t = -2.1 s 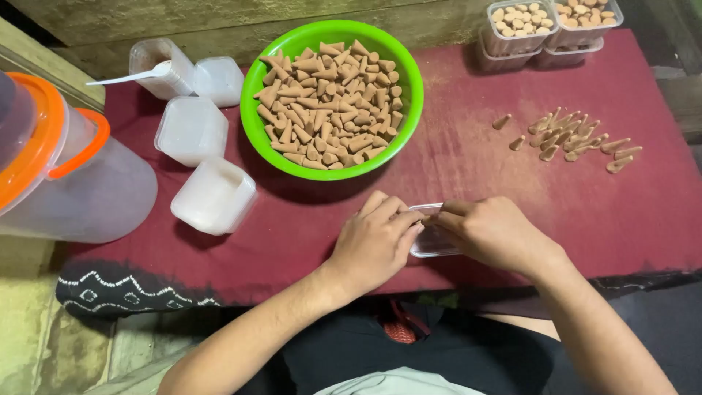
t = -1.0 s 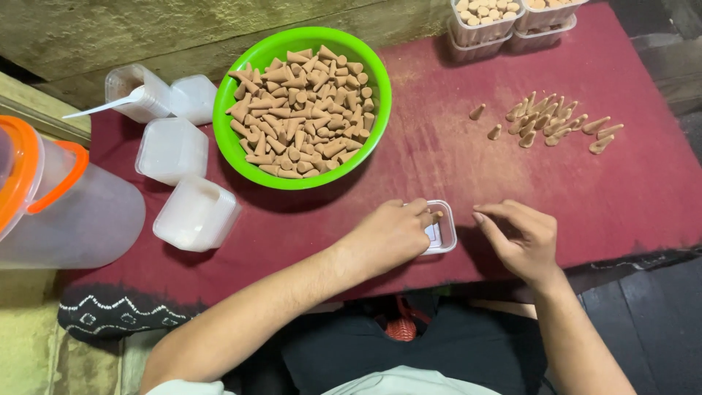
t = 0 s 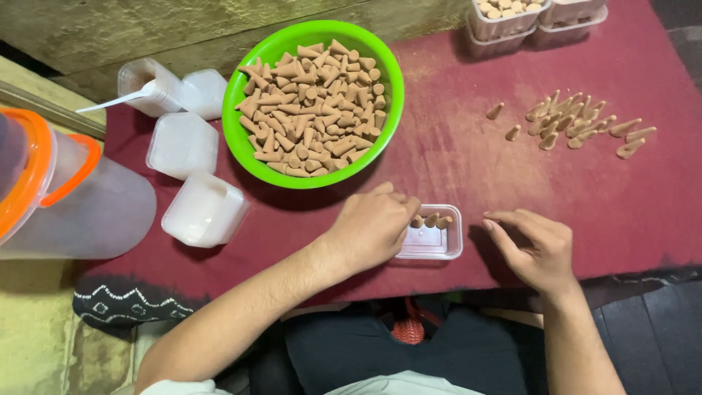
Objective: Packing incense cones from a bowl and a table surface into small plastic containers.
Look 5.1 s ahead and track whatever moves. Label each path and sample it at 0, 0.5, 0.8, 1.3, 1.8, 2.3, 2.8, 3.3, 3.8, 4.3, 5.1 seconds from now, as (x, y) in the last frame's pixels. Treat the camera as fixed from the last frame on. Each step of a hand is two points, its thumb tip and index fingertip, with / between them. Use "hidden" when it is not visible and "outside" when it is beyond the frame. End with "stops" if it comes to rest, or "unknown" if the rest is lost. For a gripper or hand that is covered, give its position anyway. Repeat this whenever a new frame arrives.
brown incense cone: hidden hidden hidden hidden hidden hidden (385, 133) (429, 283) (442, 234) (442, 233) hidden
brown incense cone: hidden hidden hidden hidden hidden hidden hidden hidden (367, 216) (371, 224) (384, 248)
brown incense cone: hidden hidden hidden hidden hidden hidden hidden hidden (353, 227) (357, 232) (365, 247)
left hand: (406, 225)/(406, 220) (341, 157)/(349, 150) (343, 145)/(343, 157) (347, 130)/(349, 132) (368, 125)/(361, 116) (339, 121)/(358, 124) (391, 136)/(361, 134) (430, 293)/(404, 282) (366, 229)/(358, 221) (363, 232)/(360, 221) (370, 247)/(373, 239)
right hand: (485, 221)/(483, 218) (487, 218)/(486, 218) (488, 217)/(487, 217) (489, 215)/(488, 216) (486, 216)/(482, 213) (488, 216)/(487, 214) (494, 214)/(492, 211) (431, 301)/(442, 283) (445, 238)/(442, 237) (438, 233)/(440, 239) (397, 245)/(387, 250)

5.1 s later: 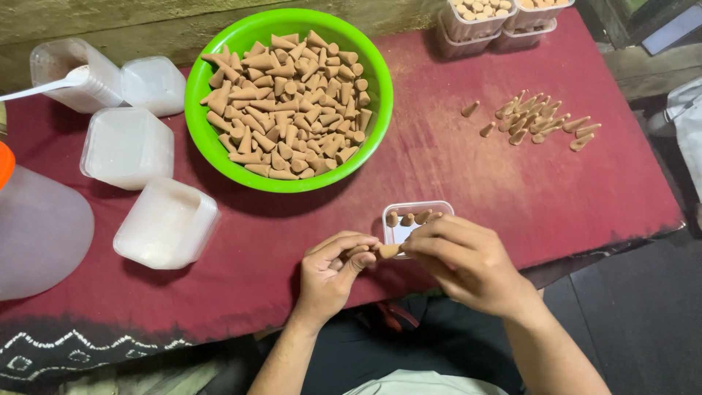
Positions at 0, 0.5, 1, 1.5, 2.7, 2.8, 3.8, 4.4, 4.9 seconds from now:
brown incense cone: (389, 251) (423, 230) stops
brown incense cone: (360, 251) (385, 241) (408, 232) stops
brown incense cone: hidden hidden hidden hidden hidden hidden hidden (324, 77) (442, 241)
left hand: (378, 251)/(378, 242) (407, 238)/(408, 228) (415, 233)/(417, 228) (418, 217)/(418, 208) (276, 122)/(282, 117) (273, 119)/(284, 120) (275, 118)/(299, 113) (340, 96)/(337, 75) (451, 257)/(453, 235)
right hand: (413, 247)/(404, 253) (439, 226)/(433, 229) (489, 216)/(487, 205) (489, 211)/(490, 203) (493, 213)/(490, 208) (493, 214)/(490, 208) (495, 212)/(492, 208) (497, 211)/(493, 207) (464, 246)/(459, 237)

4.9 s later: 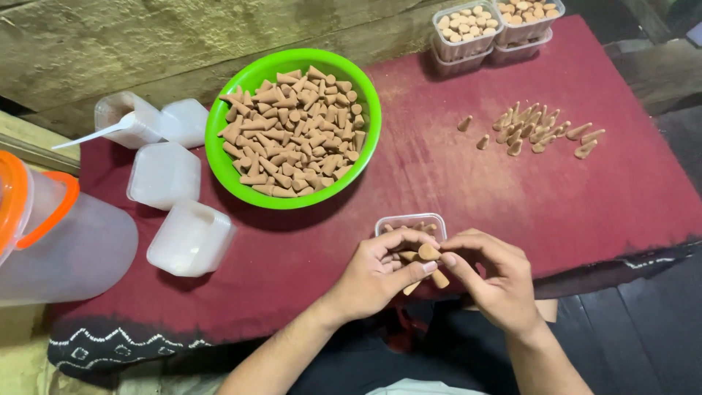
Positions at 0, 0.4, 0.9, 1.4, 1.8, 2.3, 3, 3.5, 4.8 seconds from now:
brown incense cone: (429, 252) (441, 236) (429, 253) stops
brown incense cone: (439, 278) (395, 260) (376, 286) (394, 276) (400, 269) (421, 254) (428, 229) (421, 236) (384, 243)
brown incense cone: (412, 286) (374, 277) (356, 304) (372, 296) (372, 294) (362, 279) (333, 250) stops
brown incense cone: (408, 256) (366, 245) (352, 276) (367, 267) (369, 264) (352, 254) hidden hidden hidden
left hand: (431, 267)/(434, 247) (390, 252)/(385, 212) (365, 278)/(360, 251) (382, 270)/(376, 243) (381, 269)/(375, 244) (364, 257)/(359, 238) (323, 231)/(328, 222) stops
right hand: (445, 257)/(440, 248) (460, 237)/(455, 238) (445, 255)/(425, 244) (409, 303)/(402, 275) (408, 279)/(411, 266) (428, 263)/(422, 244) (443, 235)/(427, 219) (437, 236)/(422, 224) (392, 242)/(389, 238)

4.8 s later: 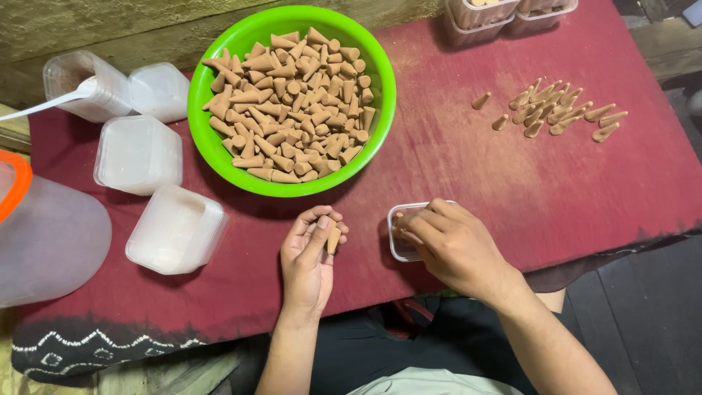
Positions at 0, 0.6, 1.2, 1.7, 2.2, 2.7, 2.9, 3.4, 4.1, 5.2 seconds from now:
brown incense cone: (333, 239) (349, 243) (438, 241) (431, 242) stops
brown incense cone: hidden hidden (335, 240) (345, 228) (381, 246) (420, 247) stops
left hand: (324, 220)/(327, 210) (344, 227)/(338, 211) (357, 236)/(349, 229) (355, 228)/(352, 219) (380, 248)/(375, 238) (424, 243)/(426, 242) (427, 246)/(425, 244) (408, 249)/(417, 252) (333, 138)/(340, 131) (337, 91)/(342, 94)
right hand: (405, 231)/(403, 227) (364, 258)/(348, 254) (456, 251)/(451, 241) (457, 239)/(440, 241) (492, 210)/(485, 205) (502, 201)/(499, 199) stops

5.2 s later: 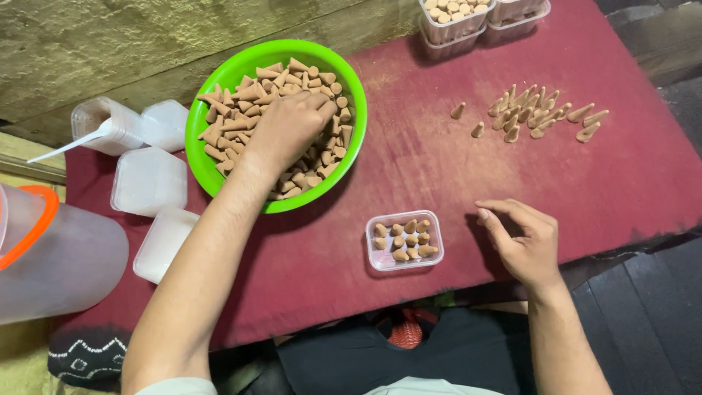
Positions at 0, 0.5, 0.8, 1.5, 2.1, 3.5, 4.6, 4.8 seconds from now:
brown incense cone: hidden hidden hidden (385, 218) (382, 271) (386, 258) stops
brown incense cone: hidden hidden hidden (351, 232) (362, 253) (443, 237) (421, 230) (421, 230)
left hand: (318, 112)/(322, 115) (320, 115)/(321, 119) (310, 116)/(319, 110) (381, 223)/(392, 214) (386, 265)/(392, 243) (363, 250)/(362, 247) (327, 237)/(327, 230) (289, 176)/(291, 162)
right hand: (480, 208)/(474, 206) (481, 208)/(474, 207) (482, 207)/(476, 206) (480, 208)/(475, 206) (394, 257)/(383, 260) (449, 247)/(451, 237) (472, 191)/(471, 188) (473, 195)/(470, 191)

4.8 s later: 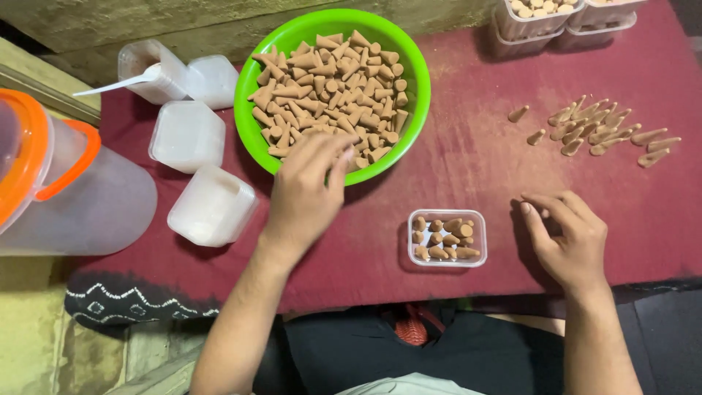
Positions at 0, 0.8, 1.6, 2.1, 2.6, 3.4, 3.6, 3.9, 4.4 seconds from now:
brown incense cone: hidden hidden (443, 234) (438, 235) (468, 250) (462, 248) stops
brown incense cone: hidden hidden hidden hidden hidden hidden hidden (398, 140) (451, 230)
left hand: (351, 152)/(356, 138) (366, 121)/(366, 112) (452, 226)/(446, 224) (449, 225)/(457, 223) (480, 255)/(485, 249) (362, 119)/(365, 98) (345, 114)/(358, 121) (406, 147)/(404, 140) (462, 237)/(455, 226)

